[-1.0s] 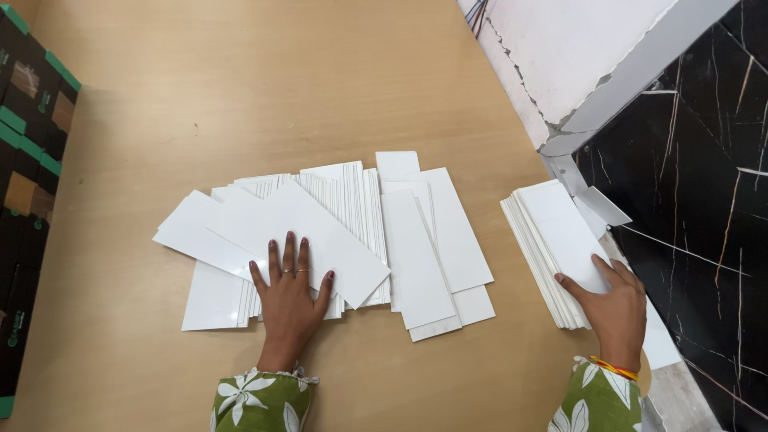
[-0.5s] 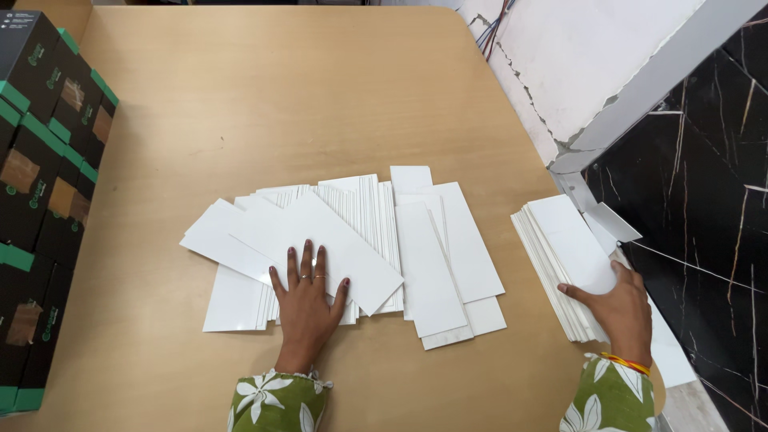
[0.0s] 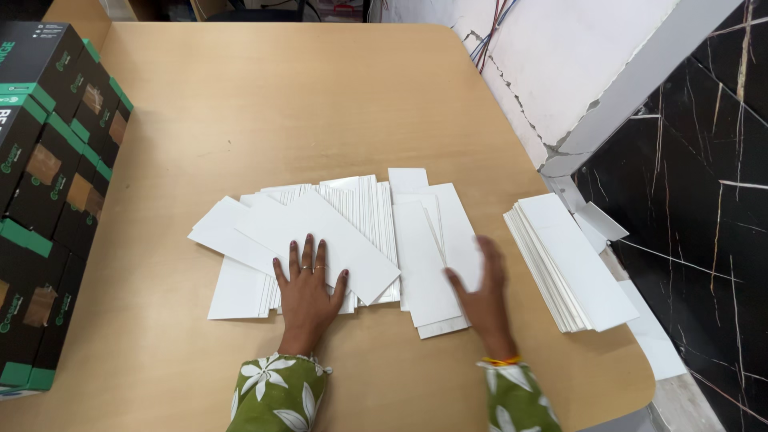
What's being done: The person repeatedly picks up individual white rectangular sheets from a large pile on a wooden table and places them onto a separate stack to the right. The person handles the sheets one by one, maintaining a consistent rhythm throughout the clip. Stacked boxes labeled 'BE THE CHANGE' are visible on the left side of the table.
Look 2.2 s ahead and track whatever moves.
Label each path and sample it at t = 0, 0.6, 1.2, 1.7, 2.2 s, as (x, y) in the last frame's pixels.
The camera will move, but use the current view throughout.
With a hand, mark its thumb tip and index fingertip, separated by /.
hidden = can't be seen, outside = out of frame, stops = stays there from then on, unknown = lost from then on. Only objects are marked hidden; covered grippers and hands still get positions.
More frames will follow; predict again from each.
white rectangular sheet: (338, 247) (338, 247) (338, 249) (339, 244) (346, 233)
left hand: (343, 273)/(320, 242) (342, 275)/(317, 245) (336, 274)/(323, 248) (330, 266)/(320, 240) (325, 228)/(313, 218)
right hand: (447, 271)/(479, 238) (359, 275)/(370, 249) (363, 255)/(371, 237) (353, 251)/(369, 231) (350, 233)/(362, 230)

